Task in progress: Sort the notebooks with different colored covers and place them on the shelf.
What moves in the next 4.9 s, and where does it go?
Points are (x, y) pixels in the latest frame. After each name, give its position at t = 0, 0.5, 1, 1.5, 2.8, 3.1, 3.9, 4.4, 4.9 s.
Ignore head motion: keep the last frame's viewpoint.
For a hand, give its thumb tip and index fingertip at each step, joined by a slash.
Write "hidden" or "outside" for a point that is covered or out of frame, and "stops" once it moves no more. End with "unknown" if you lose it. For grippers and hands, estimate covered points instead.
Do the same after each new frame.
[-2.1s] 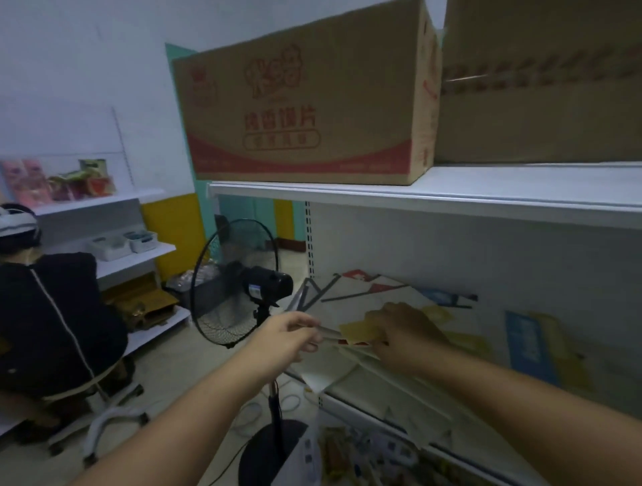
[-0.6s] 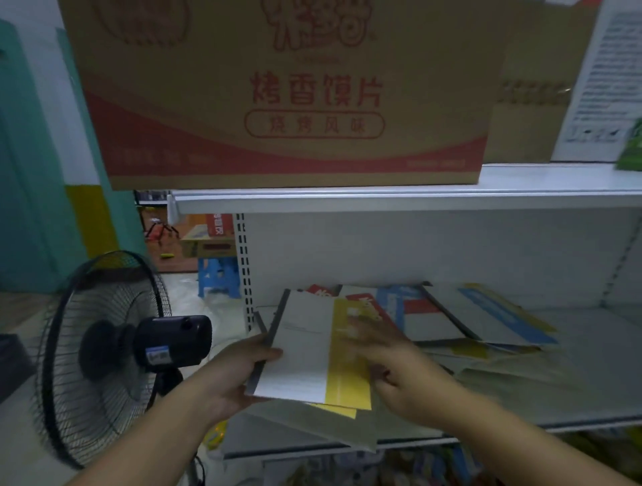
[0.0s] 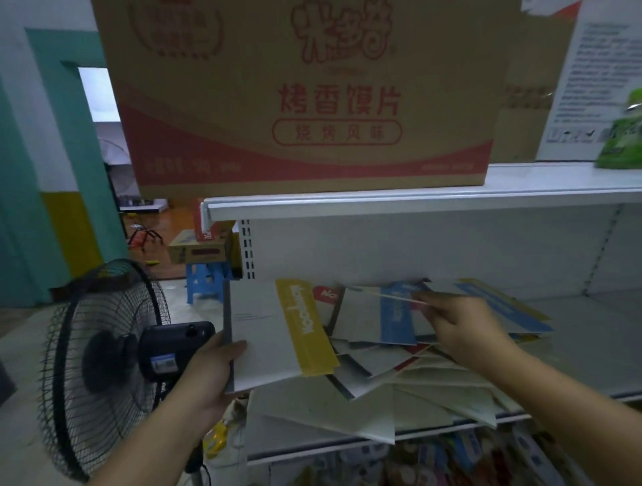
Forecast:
yellow-striped notebook: (276, 333) (559, 370) outside outside hidden hidden hidden hidden hidden
red-striped notebook: (399, 299) (503, 349) outside outside outside outside outside outside outside
left hand: (248, 342)/(253, 324) (460, 352)/(458, 335) outside outside outside outside outside outside outside
right hand: (423, 306)/(406, 293) (549, 397)/(523, 372) outside outside outside outside outside outside outside

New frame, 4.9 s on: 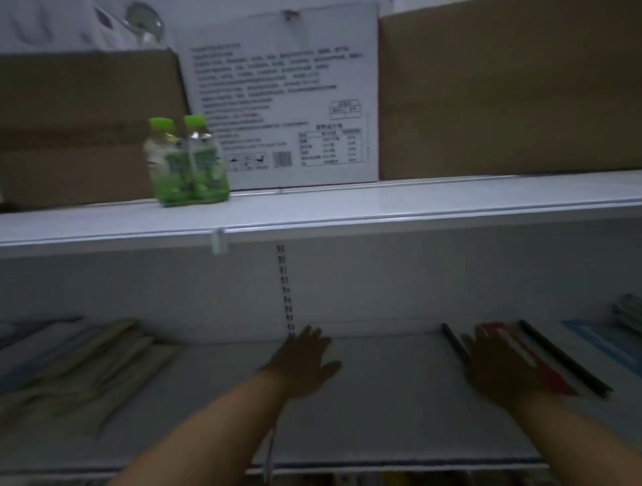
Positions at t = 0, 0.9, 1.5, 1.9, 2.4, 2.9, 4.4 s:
blue-striped notebook: (26, 356) (26, 356) (22, 346) outside outside outside hidden
yellow-striped notebook: hidden (106, 344) (106, 344) (106, 344) (106, 344) (106, 344) (285, 475)
left hand: (338, 357)/(327, 328) outside outside outside outside outside outside/(176, 465)
right hand: (467, 352)/(466, 330) outside outside outside outside outside outside/(260, 485)

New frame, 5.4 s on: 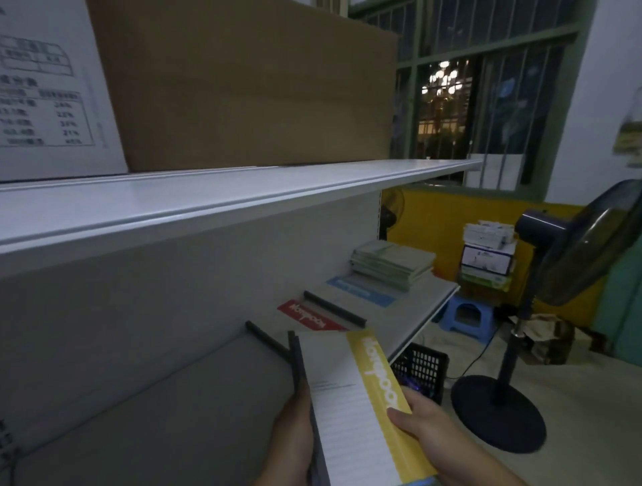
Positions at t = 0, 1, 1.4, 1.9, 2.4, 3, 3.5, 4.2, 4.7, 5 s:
yellow-striped notebook: (363, 411) (313, 327) (303, 337) (295, 337) (297, 332) (303, 323) stops
left hand: (311, 370)/(329, 389) (324, 341)/(281, 317) (351, 353)/(299, 317) (331, 355)/(298, 331) (328, 349)/(295, 335) outside unknown
right hand: (384, 414)/(374, 399) (342, 309)/(330, 299) (331, 318)/(323, 312) (327, 325)/(320, 317) (330, 326)/(332, 331) (296, 338)/(287, 321) unknown

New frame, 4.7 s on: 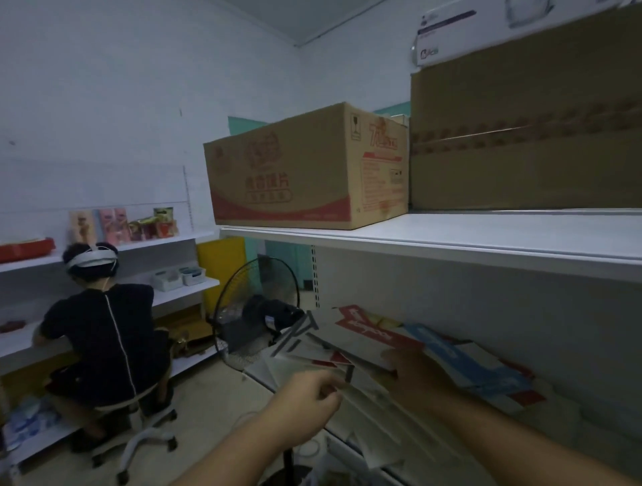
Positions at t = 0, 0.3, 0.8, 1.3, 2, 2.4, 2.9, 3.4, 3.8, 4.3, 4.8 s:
red-striped notebook: (363, 338) (362, 329) (344, 350) (339, 355) (329, 351) (302, 348) (324, 348) hidden hidden hidden hidden
blue-striped notebook: (436, 351) (436, 351) (436, 351) (421, 355) (379, 348) (353, 365) (377, 390) outside hidden hidden hidden
blue-striped notebook: (483, 371) (483, 371) (483, 371) (483, 371) (483, 371) (459, 377) (477, 364) outside hidden hidden hidden
left hand: (343, 389)/(350, 385) (325, 343)/(335, 351) (325, 355)/(329, 345) (319, 356)/(325, 350) (352, 335)/(349, 341) (311, 347)/(313, 354) (330, 371)/(329, 365) outside unknown
right hand: (371, 369)/(382, 365) (391, 351)/(394, 359) (401, 372)/(417, 353) (413, 366)/(427, 381) (340, 364)/(351, 379) (402, 386)/(418, 372) (496, 370)/(484, 373) unknown

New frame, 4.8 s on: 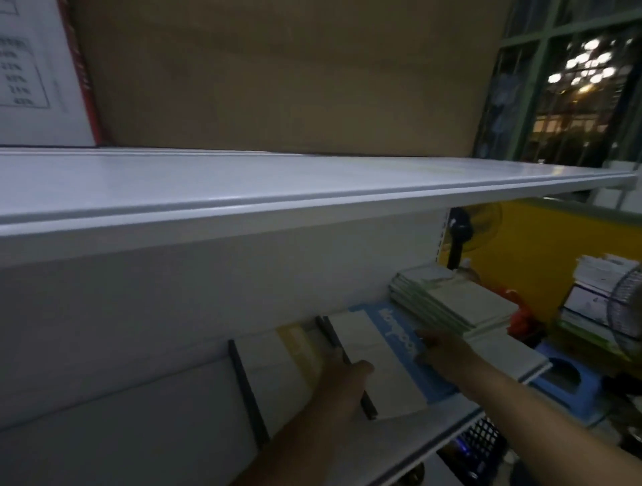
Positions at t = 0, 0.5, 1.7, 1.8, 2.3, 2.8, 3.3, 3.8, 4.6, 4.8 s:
blue-striped notebook: (386, 361) (374, 343) stops
left hand: (369, 362)/(348, 346) (402, 386)/(360, 334) (86, 433)/(71, 390) outside unknown
right hand: (415, 355)/(413, 330) (401, 339)/(390, 331) (243, 396)/(229, 357) outside/(46, 461) unknown

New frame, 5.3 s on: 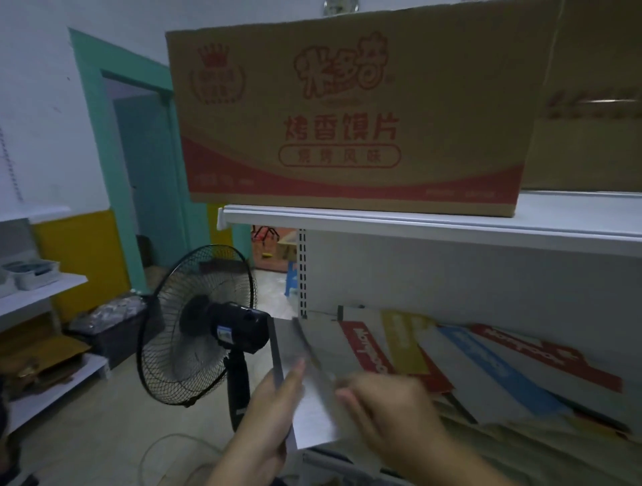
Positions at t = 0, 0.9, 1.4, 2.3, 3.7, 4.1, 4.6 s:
yellow-striped notebook: (296, 391) (308, 436) hidden hidden hidden hidden hidden
red-striped notebook: (346, 366) (300, 380) (257, 418) hidden hidden hidden hidden
yellow-striped notebook: (386, 339) (383, 314) (306, 370) outside outside outside outside
left hand: (306, 365)/(317, 365) (250, 388)/(261, 375) (261, 383)/(268, 363) outside outside outside outside
right hand: (335, 388)/(344, 403) (403, 320)/(398, 327) (269, 430)/(286, 415) unknown

